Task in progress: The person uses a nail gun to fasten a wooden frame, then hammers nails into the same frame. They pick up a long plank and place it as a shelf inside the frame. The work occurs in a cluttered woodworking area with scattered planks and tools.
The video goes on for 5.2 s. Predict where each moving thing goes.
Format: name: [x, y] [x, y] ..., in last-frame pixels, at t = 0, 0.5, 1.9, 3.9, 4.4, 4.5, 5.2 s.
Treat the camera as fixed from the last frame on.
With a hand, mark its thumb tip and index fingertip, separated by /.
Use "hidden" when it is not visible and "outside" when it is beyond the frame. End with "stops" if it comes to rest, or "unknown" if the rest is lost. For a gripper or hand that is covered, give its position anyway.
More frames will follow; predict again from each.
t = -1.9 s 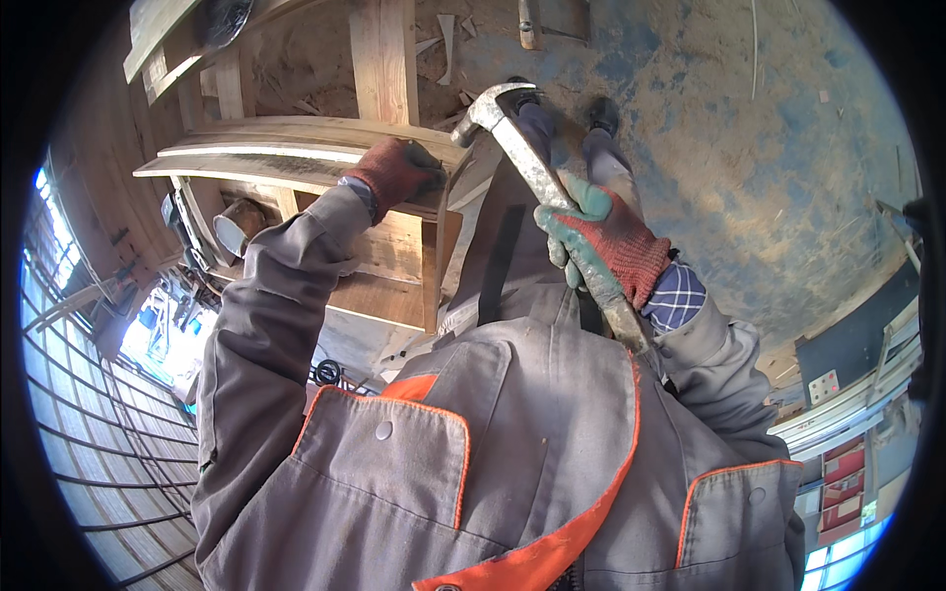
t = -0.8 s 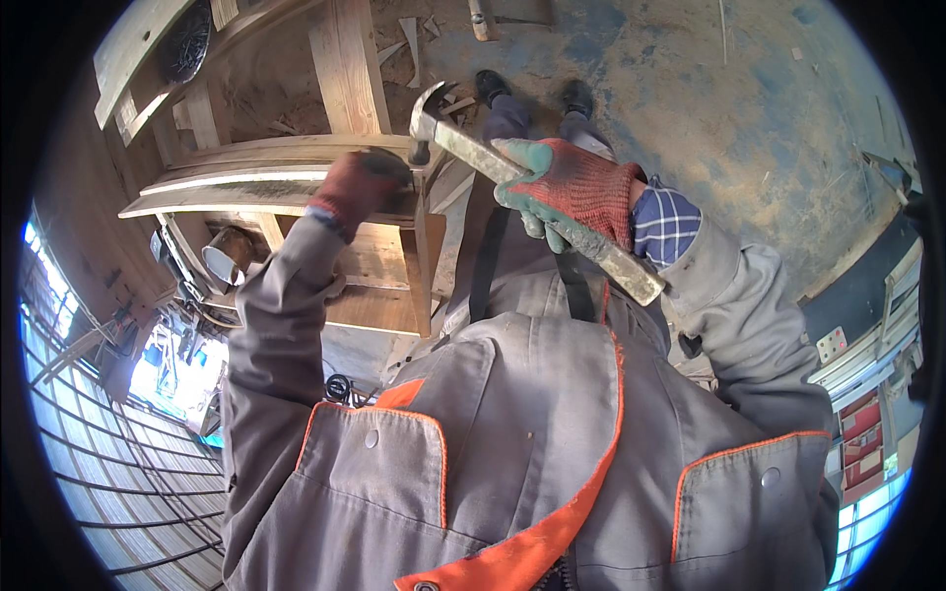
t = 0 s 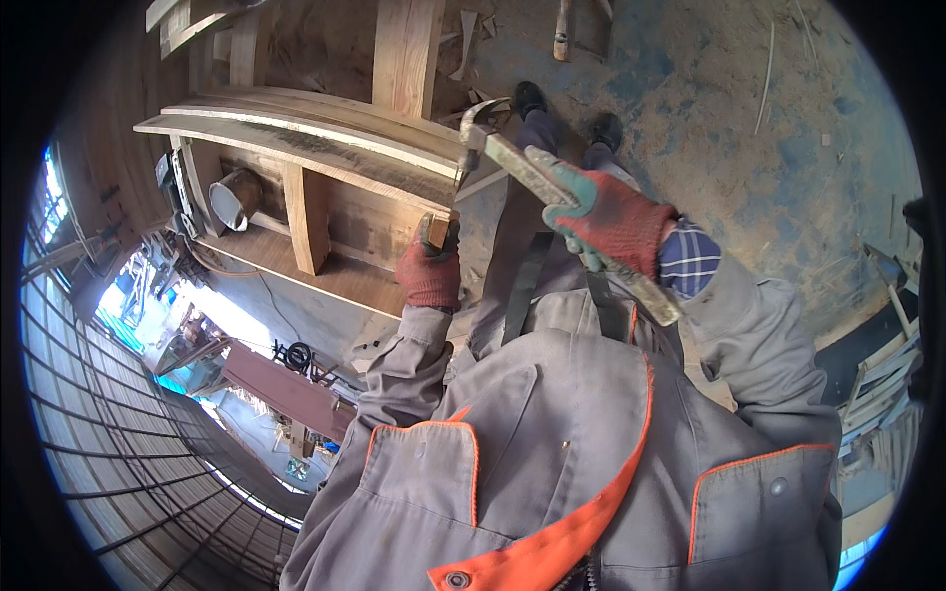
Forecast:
claw hammer: [547, 189] [556, 149] [625, 117] [733, 313] [711, 303] [714, 292] [765, 144]
left hand: [458, 231]/[439, 229] [459, 233]/[440, 227] [456, 234]/[436, 229] outside outside outside [299, 260]/[300, 231]
right hand: [558, 202]/[545, 137] [569, 175]/[559, 120] [585, 161]/[574, 143] [723, 323]/[727, 322] [696, 332]/[702, 322] [701, 326]/[708, 314] [768, 165]/[771, 176]

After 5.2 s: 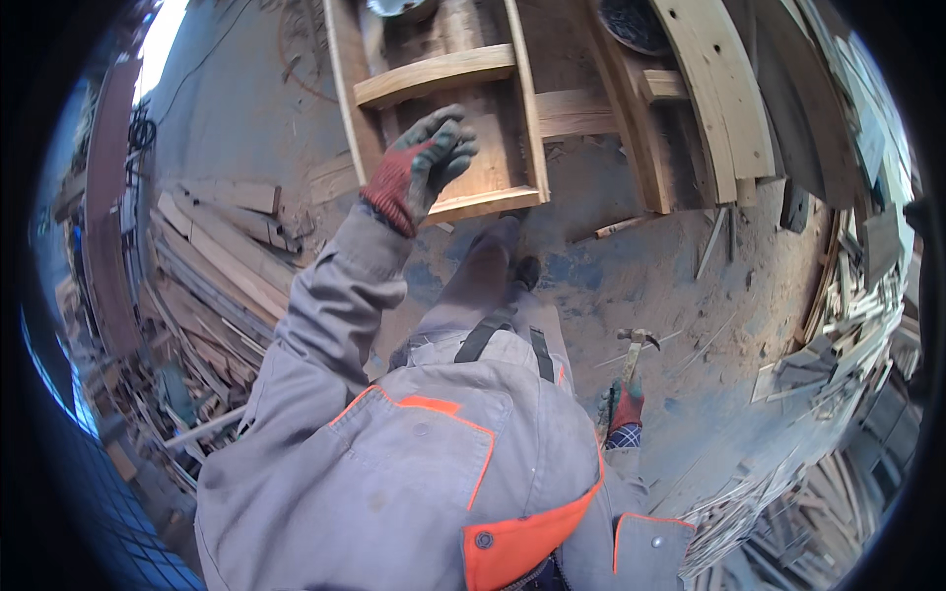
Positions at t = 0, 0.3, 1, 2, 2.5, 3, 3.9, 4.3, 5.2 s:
claw hammer: [628, 369] [657, 319] [466, 186] [304, 210] [284, 237] [315, 232] [285, 246] [278, 247] [265, 225]
small steel nail: hidden hidden [393, 232] [404, 203] [407, 199] [412, 198] hidden hidden hidden
left hand: [445, 126]/[457, 115] [334, 244]/[339, 237] [388, 239]/[391, 235] [399, 207]/[397, 205] [406, 202]/[404, 200] [402, 200]/[408, 197] [458, 173]/[479, 190] [472, 164]/[491, 184] [468, 169]/[491, 182]
right hand: [619, 379]/[615, 386] [641, 339]/[646, 330] [502, 225]/[491, 200] [305, 206]/[300, 199] [284, 232]/[296, 220] [297, 229]/[312, 218] [279, 248]/[294, 237] [269, 248]/[280, 236] [268, 216]/[285, 208]

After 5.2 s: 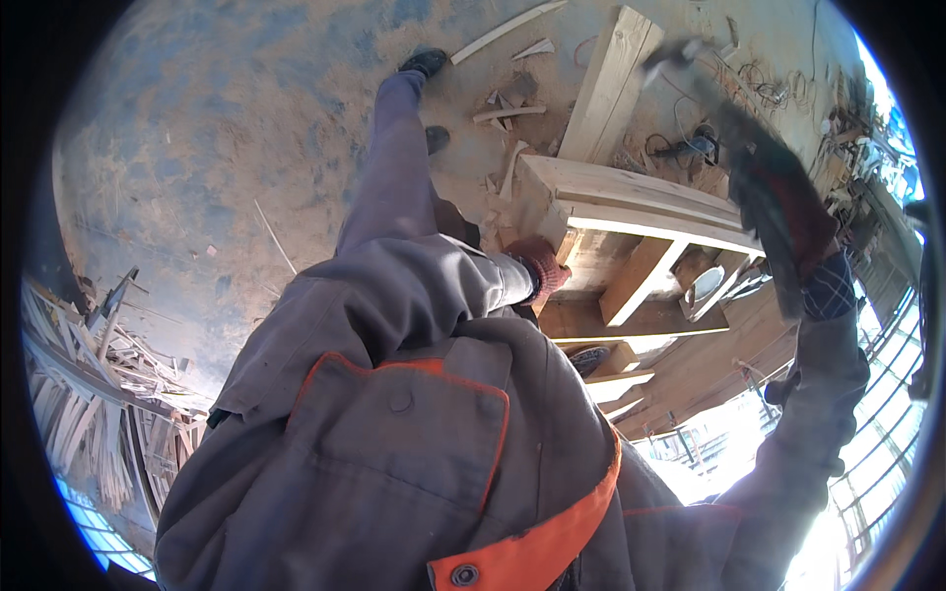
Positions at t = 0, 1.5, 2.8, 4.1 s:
claw hammer: [727, 126] [646, 218] [451, 356] [369, 367]
left hand: [566, 269]/[540, 263] [536, 290]/[530, 268] [600, 231]/[621, 217] [587, 349]/[589, 351]
right hand: [731, 181]/[709, 164] [655, 257]/[657, 220] [428, 367]/[438, 359] [361, 366]/[361, 364]

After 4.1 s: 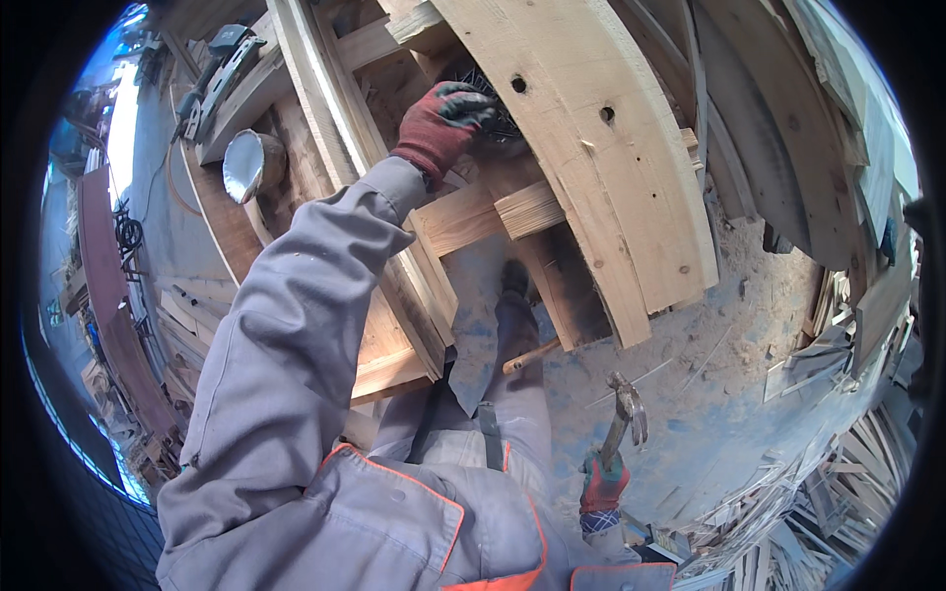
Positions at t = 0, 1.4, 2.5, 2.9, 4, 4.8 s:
claw hammer: [615, 436] [401, 415] [277, 394] [248, 416] [266, 386] [274, 385]
small steel nail: hidden hidden [315, 429] [292, 429] [363, 350] [364, 341]
left hand: [478, 113]/[484, 97] [338, 363]/[344, 358] [330, 443]/[309, 428] [308, 438]/[294, 428] [363, 355]/[359, 346] [359, 344]/[365, 338]
right hand: [591, 457]/[597, 452] [396, 449]/[396, 444] [304, 435]/[308, 425] [263, 437]/[267, 426] [255, 393]/[259, 384] [263, 390]/[270, 379]

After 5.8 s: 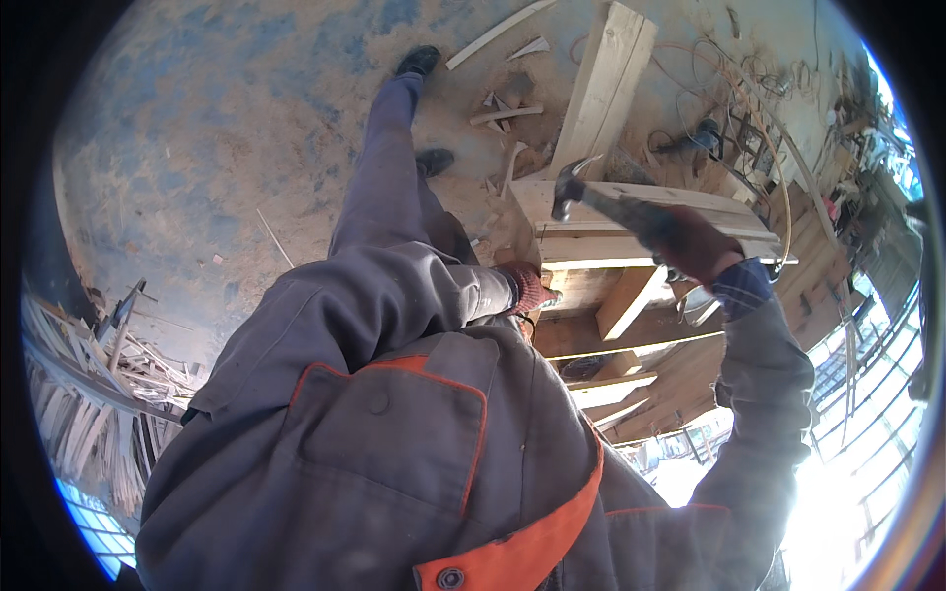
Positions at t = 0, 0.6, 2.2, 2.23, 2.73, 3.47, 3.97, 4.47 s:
claw hammer: [624, 213] [706, 111] [657, 132] [684, 120] [656, 132] [603, 203] [645, 288] [567, 413]
left hand: [556, 299]/[538, 285] [553, 304]/[543, 291] [539, 303]/[548, 298] [539, 306]/[549, 302] [537, 312]/[549, 302] [527, 314]/[541, 307] [488, 301]/[502, 249] [533, 273]/[534, 245]
right hand: [648, 234]/[644, 227] [702, 166]/[688, 164] [636, 223]/[632, 229] [643, 213]/[636, 220] [653, 196]/[630, 184] [624, 235]/[623, 228] [626, 315]/[644, 288] [545, 408]/[558, 404]

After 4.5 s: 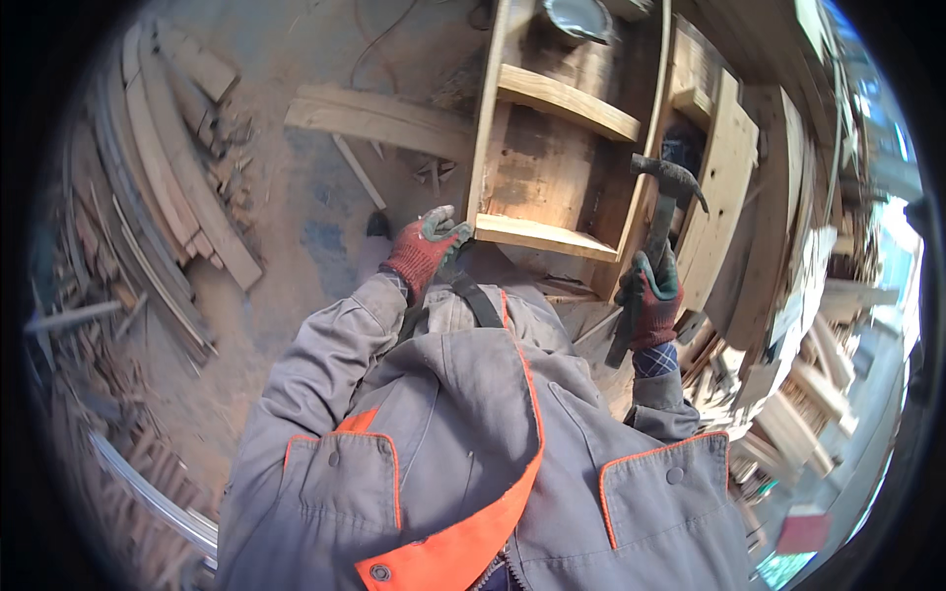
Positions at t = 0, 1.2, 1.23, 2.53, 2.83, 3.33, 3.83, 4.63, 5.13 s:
claw hammer: [658, 236] [578, 228] [575, 220] [560, 202] stops
left hand: [461, 229]/[457, 212] [319, 216]/[321, 231] [311, 229]/[315, 242] [224, 272]/[225, 273] [187, 236]/[185, 236] [182, 93]/[183, 98] outside/[227, 2] outside outside
right hand: [640, 261]/[655, 238] [568, 232]/[564, 225] [565, 223]/[561, 217] [484, 151]/[537, 146] [489, 155]/[537, 161] [444, 135]/[491, 149] outside outside outside

